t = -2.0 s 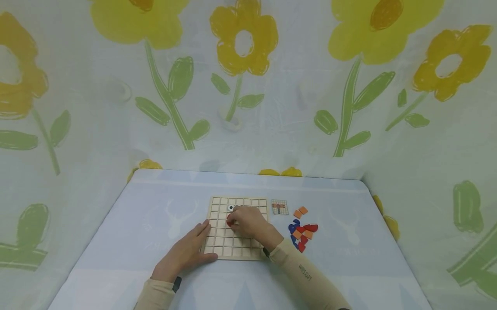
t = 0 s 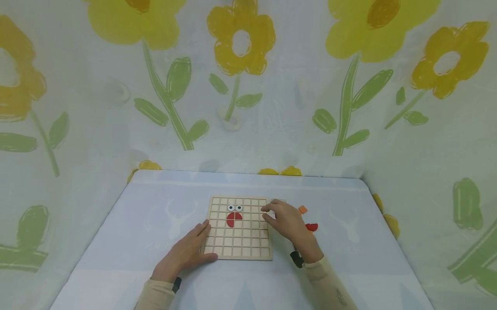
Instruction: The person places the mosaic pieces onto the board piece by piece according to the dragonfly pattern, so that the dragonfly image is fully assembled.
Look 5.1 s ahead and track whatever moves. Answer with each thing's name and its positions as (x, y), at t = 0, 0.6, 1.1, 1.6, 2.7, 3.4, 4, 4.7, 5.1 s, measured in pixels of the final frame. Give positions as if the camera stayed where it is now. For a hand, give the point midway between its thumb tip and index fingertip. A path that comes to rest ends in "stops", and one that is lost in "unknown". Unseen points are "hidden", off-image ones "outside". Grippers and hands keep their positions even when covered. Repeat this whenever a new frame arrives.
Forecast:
red quarter-circle mosaic piece: (315, 227) (315, 227) (315, 227) (314, 226) (314, 220) (304, 220) (289, 216) (258, 219) (245, 220)
right hand: (260, 215) (297, 218) (316, 223) (312, 231) (312, 225) (300, 225) (287, 220) (254, 223) (241, 223)

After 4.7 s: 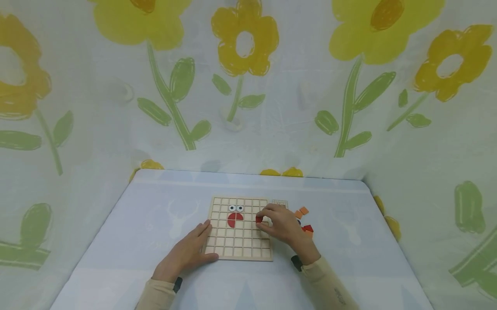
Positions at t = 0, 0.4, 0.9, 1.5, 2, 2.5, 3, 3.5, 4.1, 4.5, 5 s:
red quarter-circle mosaic piece: (259, 220) (246, 220) (240, 222) stops
right hand: (255, 223) (242, 223) (236, 226) (235, 225) (236, 226) (236, 225) (237, 226) (247, 220) (295, 206) (305, 213) (303, 215)

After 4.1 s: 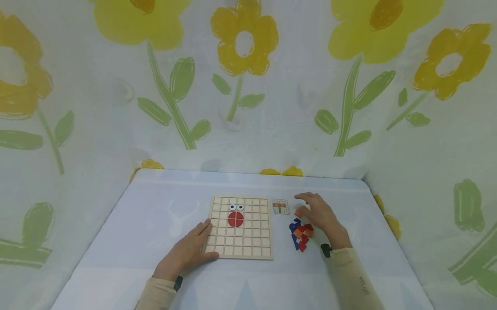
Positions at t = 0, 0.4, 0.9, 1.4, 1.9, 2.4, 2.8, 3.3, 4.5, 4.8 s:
orange square mosaic piece: (304, 209) (304, 209) (305, 211) (309, 213) (307, 211) (285, 206) (266, 208) (258, 208) (248, 214) (248, 214)
right hand: (295, 205) (305, 212) (303, 214) (306, 216) (304, 213) (281, 208) (263, 209) (255, 210) (244, 217) (244, 217)

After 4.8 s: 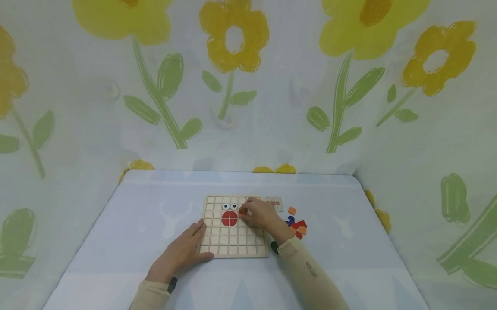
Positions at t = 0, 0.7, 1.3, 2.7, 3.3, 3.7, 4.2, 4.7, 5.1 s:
orange square mosaic piece: (292, 210) (292, 210) hidden (292, 211) (291, 210) (291, 209) (274, 207) (255, 211) (247, 215)
right hand: (238, 216) (239, 216) (260, 208) (290, 214) (290, 214) (290, 211) (272, 208) (253, 214) (242, 220)

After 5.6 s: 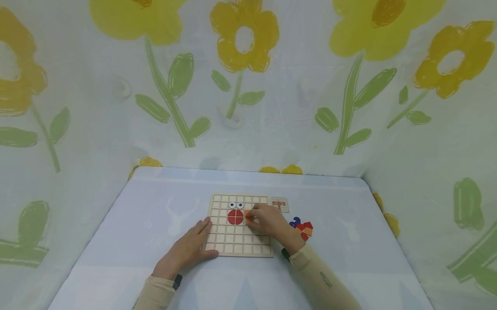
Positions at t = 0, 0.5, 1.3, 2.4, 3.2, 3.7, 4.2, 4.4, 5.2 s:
right hand: (244, 223) (244, 224) (244, 225) (277, 214) (299, 229) (296, 236) (296, 233) (295, 234) (294, 226)

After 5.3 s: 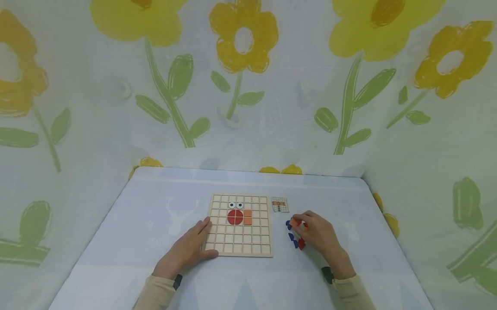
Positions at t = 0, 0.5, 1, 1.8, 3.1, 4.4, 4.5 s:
orange square mosaic piece: (294, 222) (282, 214) (270, 214) (254, 211) (224, 211) stops
right hand: (293, 225) (281, 218) (269, 217) (252, 214) (220, 212) stops

